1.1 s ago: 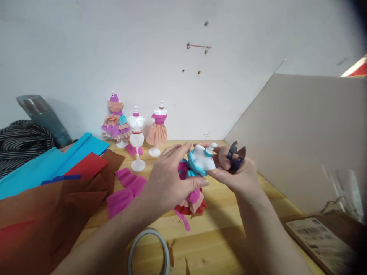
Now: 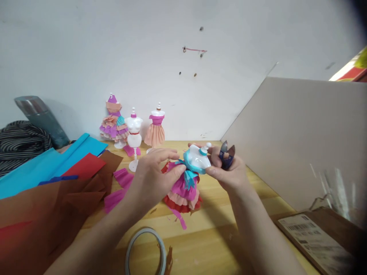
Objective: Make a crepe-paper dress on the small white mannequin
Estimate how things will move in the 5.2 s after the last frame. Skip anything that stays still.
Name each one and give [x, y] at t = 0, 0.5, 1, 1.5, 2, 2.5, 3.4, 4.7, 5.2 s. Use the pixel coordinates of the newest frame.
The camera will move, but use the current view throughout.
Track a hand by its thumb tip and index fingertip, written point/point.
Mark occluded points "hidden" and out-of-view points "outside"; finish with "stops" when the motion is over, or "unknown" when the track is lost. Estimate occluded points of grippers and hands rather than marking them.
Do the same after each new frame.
small mannequin in tiered crepe dress with turquoise bodice: [188, 177] [177, 177] [186, 158] [176, 128] [172, 131] [172, 130] [170, 129] stops
dark blue thread snips: [227, 155] [210, 138] [218, 118] [201, 98] [187, 105] [185, 103] [184, 103] [185, 134] [188, 137]
left hand: [179, 164]/[180, 157] [161, 153]/[168, 151] [148, 148]/[157, 150] [147, 148]/[156, 151] [149, 146]/[158, 147] [150, 148]/[158, 150] [141, 139]/[148, 153] [140, 139]/[139, 165] unknown
right hand: [204, 169]/[217, 168] [204, 156]/[208, 153] [207, 135]/[214, 132] [193, 113]/[202, 111] [185, 117]/[190, 114] [184, 116]/[189, 112] [180, 117]/[185, 111] [179, 134]/[188, 139] [180, 132]/[186, 138]

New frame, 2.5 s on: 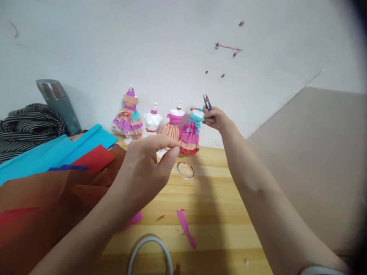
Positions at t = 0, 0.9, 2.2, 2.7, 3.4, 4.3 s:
dark blue thread snips: [208, 104] [207, 104] [204, 137] [207, 141] [208, 151] [202, 200]
left hand: [175, 149]/[184, 152] [169, 137]/[173, 154] [171, 136]/[166, 168] unknown
right hand: [205, 118]/[211, 114] [201, 118]/[207, 112] [197, 137]/[207, 143] [199, 135]/[204, 142] [203, 149]/[204, 156] [191, 209]/[185, 203]

